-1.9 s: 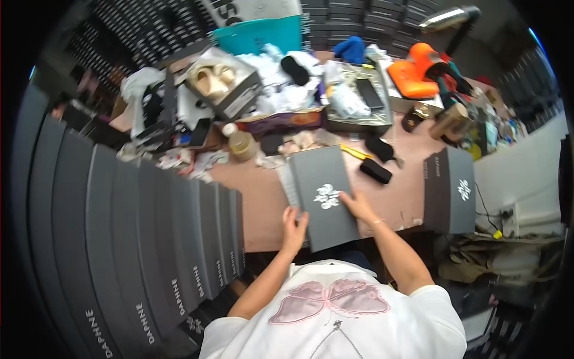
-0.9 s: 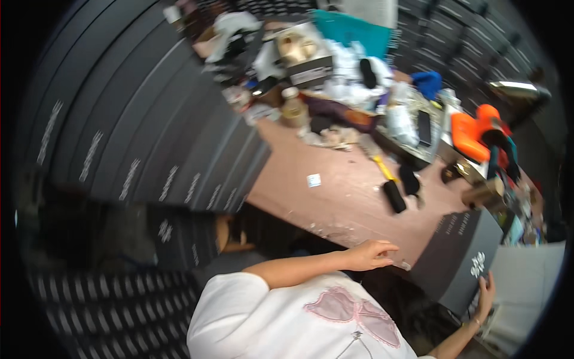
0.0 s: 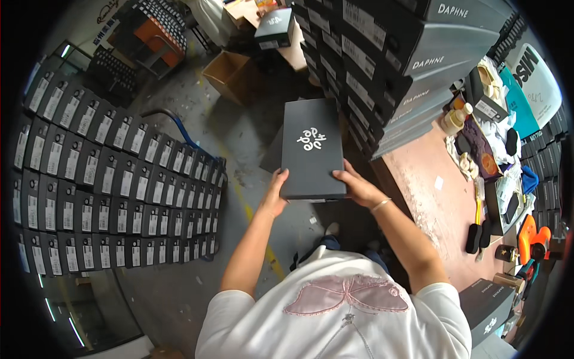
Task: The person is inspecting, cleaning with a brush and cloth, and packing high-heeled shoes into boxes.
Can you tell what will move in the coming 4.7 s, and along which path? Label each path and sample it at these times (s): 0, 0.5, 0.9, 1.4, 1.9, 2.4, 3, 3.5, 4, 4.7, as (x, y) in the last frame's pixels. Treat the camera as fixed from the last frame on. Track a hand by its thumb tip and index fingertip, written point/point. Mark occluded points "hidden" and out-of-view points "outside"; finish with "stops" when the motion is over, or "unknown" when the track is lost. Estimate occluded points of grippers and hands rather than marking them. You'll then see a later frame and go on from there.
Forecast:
gray shoebox base: (313, 157) (416, 235) (461, 229) (456, 207) (467, 199) stops
gray shoebox lid with white interior: (312, 146) (414, 209) (462, 206) (451, 204) (415, 158) (424, 162) stops
silver and black high-heeled shoe: hidden hidden hidden hidden hidden hidden hidden hidden (439, 196) (457, 184)
white fabric shoe bag: hidden hidden hidden hidden (464, 191) (457, 199) (470, 222) (470, 234) stops
white tissue paper sheet: hidden hidden hidden hidden hidden (442, 220) (445, 198) (441, 168) (420, 170) (415, 165)
crumpled white shoe wrapping: hidden hidden hidden hidden hidden hidden hidden (472, 198) (462, 196) (488, 186)
left hand: (290, 170)/(297, 170) (394, 214)/(403, 226) (456, 201)/(448, 217) (440, 197)/(433, 200) (408, 156)/(407, 136) (446, 213)/(460, 198) (431, 212)/(439, 207) (425, 157)/(428, 151) (423, 183)/(426, 175) (457, 197)/(452, 189)
right hand: (336, 169)/(337, 161) (450, 214)/(425, 226) (481, 231)/(463, 223) (463, 229)/(455, 231) (436, 219)/(453, 204) (456, 230)/(462, 223) (480, 218)/(489, 209) (449, 220)/(453, 214) (428, 211)/(427, 219) (448, 204)/(449, 210)

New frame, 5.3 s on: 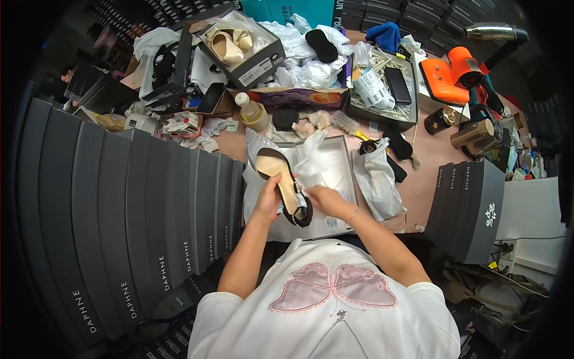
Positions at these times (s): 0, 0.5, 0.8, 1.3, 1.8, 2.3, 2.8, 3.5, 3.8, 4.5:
silver and black high-heeled shoe: (282, 182) (292, 193) (302, 198) (313, 207) (327, 189) (331, 199) stops
silver and black high-heeled shoe: (377, 174) (377, 174) (377, 174) (377, 174) (374, 178) (371, 177) (317, 177) (360, 172) (314, 181) (306, 209)
white fabric shoe bag: (378, 181) (378, 181) (378, 181) (378, 181) (375, 180) (372, 185) (321, 184) (280, 182) (257, 179) (257, 179)
left hand: (277, 173)/(294, 175) (301, 204)/(312, 201) (314, 212)/(316, 202) (320, 222)/(321, 209) (328, 197)/(331, 198) (316, 198)/(310, 183) (306, 199)/(319, 194) (249, 185)/(246, 179) (279, 179)/(300, 172) (306, 203)/(313, 198)
right hand: (310, 199)/(309, 194) (328, 184)/(321, 173) (343, 173)/(345, 170) (312, 189)/(311, 180) (368, 187)/(376, 176) (380, 189)/(381, 185) (336, 188)/(337, 175) (389, 180)/(390, 168) (329, 222)/(340, 200) (305, 191)/(310, 148)

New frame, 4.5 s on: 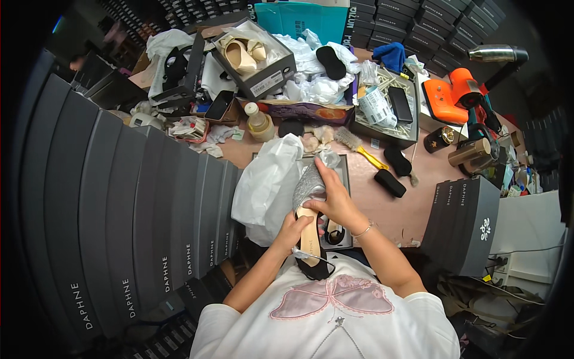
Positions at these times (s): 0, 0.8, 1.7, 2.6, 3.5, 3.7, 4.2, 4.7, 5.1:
silver and black high-heeled shoe: (335, 222) (335, 222) hidden (335, 202) (266, 217) (285, 205) (291, 193) (308, 190) (306, 180)
silver and black high-heeled shoe: (309, 220) (259, 256) (320, 227) (272, 195) stops
white fabric shoe bag: (267, 186) (292, 137) (329, 118) hidden hidden hidden hidden hidden hidden
crumpled white shoe wrapping: (328, 164) (328, 164) (328, 164) (328, 164) (359, 145) (338, 172) (340, 199) (330, 175) (330, 175)
small white paper stuffing wad: hidden hidden hidden hidden hidden hidden hidden (324, 84) (314, 94)
left hand: (309, 214)/(316, 210) (257, 252)/(262, 246) (322, 238)/(323, 211) (273, 196)/(259, 179) (271, 216)/(283, 224) (288, 205)/(297, 208) (296, 192)/(302, 192) (304, 184)/(320, 194) (312, 186)/(322, 184)
right hand: (310, 202)/(318, 161) (305, 149)/(304, 146) (350, 116)/(348, 113) (332, 244)/(333, 226) (356, 156)/(354, 159) (350, 174)/(342, 189) (330, 189)/(334, 181) (318, 98)/(319, 94) (316, 105)/(317, 100)

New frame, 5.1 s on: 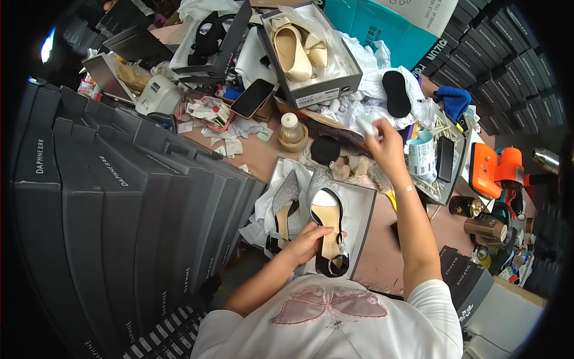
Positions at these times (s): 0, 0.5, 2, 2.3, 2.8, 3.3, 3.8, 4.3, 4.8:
silver and black high-heeled shoe: (327, 222) (332, 248) (334, 251) (335, 254) (343, 257) (359, 238) (331, 221) (362, 252) (359, 239)
silver and black high-heeled shoe: (283, 214) (283, 214) (283, 214) (283, 214) (283, 214) (283, 214) (279, 210) (278, 252) (262, 226)
white tissue paper sheet: (274, 210) (274, 210) (274, 210) (274, 210) (274, 210) (274, 210) (287, 205) (266, 209) (282, 221)
small white paper stuffing wad: (368, 125) (367, 216) (361, 253) (341, 249) (352, 238) hidden hidden hidden hidden
left hand: (331, 228)/(341, 225) (332, 253)/(336, 245) (334, 264)/(341, 256) (336, 269)/(344, 257) (340, 266)/(348, 256) (308, 236)/(304, 217) (288, 218)/(275, 199) (276, 243)/(279, 226) (268, 238)/(273, 235)
right hand: (365, 138)/(368, 131) (360, 235)/(372, 212) (361, 260)/(367, 249) (342, 259)/(344, 250) (355, 236)/(365, 220) (341, 257)/(359, 229) (329, 236)/(336, 215) (356, 267)/(348, 250) (351, 251)/(345, 239)

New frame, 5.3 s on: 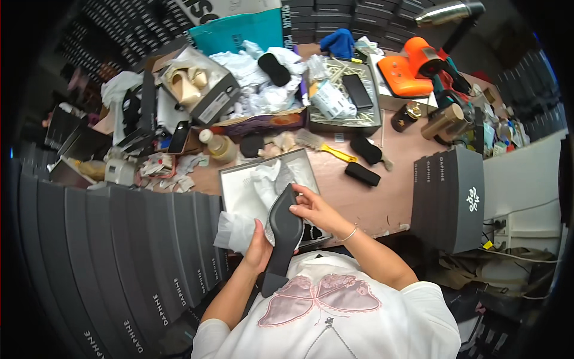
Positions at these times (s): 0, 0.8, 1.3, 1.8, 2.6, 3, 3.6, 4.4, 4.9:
silver and black high-heeled shoe: (294, 193) (294, 193) (294, 193) (294, 193) (294, 193) (294, 193) (294, 193) (300, 210) (256, 213)
silver and black high-heeled shoe: (283, 237) (275, 236) (262, 236) (279, 233) (268, 233) (270, 235) (247, 210) (237, 208) (237, 208)
black oblong cleaning sponge: (362, 174) (273, 149) (258, 220) (273, 208) (275, 239) (276, 256) (260, 241) (334, 229) (292, 168)
left hand: (258, 217)/(288, 218) (254, 214)/(272, 207) (236, 218)/(257, 207) (257, 212)/(276, 204) (244, 214)/(272, 207) (243, 213)/(267, 207) (214, 191)/(231, 183) (262, 210)/(276, 222) (260, 216)/(273, 214)
right hand: (292, 210)/(290, 188) (283, 157)/(275, 139) (264, 209)/(259, 202) (275, 228)/(278, 222) (275, 233)/(277, 231) (282, 267)/(270, 266) (278, 249)/(267, 237) (324, 228)/(318, 226) (292, 167)/(285, 155)

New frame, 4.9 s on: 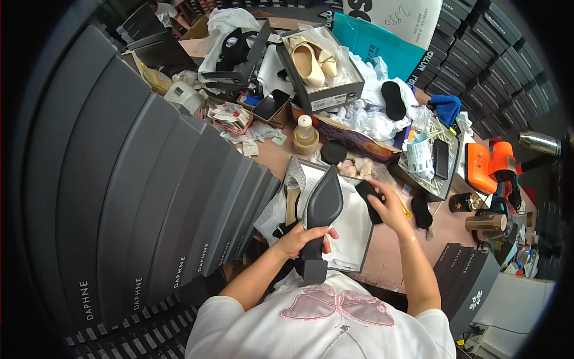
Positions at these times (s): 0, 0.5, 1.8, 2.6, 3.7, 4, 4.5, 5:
silver and black high-heeled shoe: (320, 223) (313, 217) (348, 243) (325, 214) (342, 212) (329, 205) (338, 219) (340, 221)
black oblong cleaning sponge: (370, 200) (345, 180) (389, 206) (368, 266) (371, 252) (380, 245) (405, 254) (405, 254)
left hand: (326, 228)/(334, 231) (324, 228)/(324, 233) (352, 254)/(351, 260) (329, 192)/(336, 200) (353, 198)/(348, 195) (344, 193)/(334, 186) (356, 218)/(344, 203) (359, 225)/(347, 207)
right hand: (369, 198)/(368, 184) (343, 180)/(339, 168) (381, 205)/(386, 203) (363, 278)/(359, 263) (367, 276)/(363, 263) (384, 260)/(384, 245) (357, 266)/(365, 249) (356, 269)/(361, 258)

